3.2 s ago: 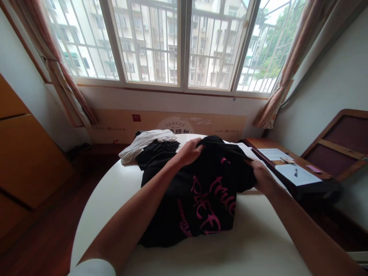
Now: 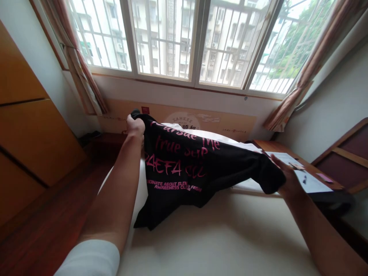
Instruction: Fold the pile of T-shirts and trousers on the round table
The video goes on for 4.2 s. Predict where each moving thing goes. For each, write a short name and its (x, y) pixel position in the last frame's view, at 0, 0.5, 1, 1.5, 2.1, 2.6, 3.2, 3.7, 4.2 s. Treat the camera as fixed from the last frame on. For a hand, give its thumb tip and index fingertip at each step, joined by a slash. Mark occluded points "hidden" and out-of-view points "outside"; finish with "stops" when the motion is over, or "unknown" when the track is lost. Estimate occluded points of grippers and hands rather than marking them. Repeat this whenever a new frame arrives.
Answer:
black T-shirt with pink lettering: (190, 165) (187, 172) (190, 157) (190, 164) (198, 155) (196, 161) (200, 187) (196, 195) (194, 195)
left hand: (145, 119)/(139, 111) (148, 126)/(146, 124) (160, 124)/(158, 121) (199, 156)/(197, 156) (171, 165)/(178, 166) (176, 151)/(163, 162) (186, 198)/(169, 204) (186, 197)/(173, 194) (190, 176)/(183, 178)
right hand: (268, 153)/(252, 155) (255, 169)/(252, 163) unknown

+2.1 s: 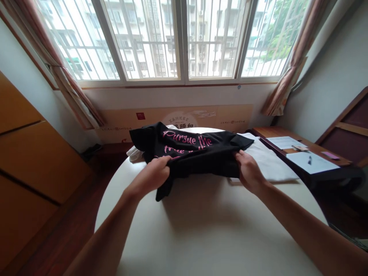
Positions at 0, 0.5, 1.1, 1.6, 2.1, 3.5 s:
black T-shirt with pink lettering: (190, 156) (189, 161) (195, 187) (196, 194) (193, 195) (196, 187)
left hand: (165, 169)/(174, 168) (168, 154)/(156, 168) (180, 201)/(166, 209) (184, 199)/(171, 197) (185, 177)/(179, 180) (148, 132)/(146, 133)
right hand: (230, 152)/(234, 155) (220, 200)/(211, 188) (269, 200)/(241, 205) (233, 171)/(229, 169) (235, 149)/(235, 152) (238, 140)/(242, 141)

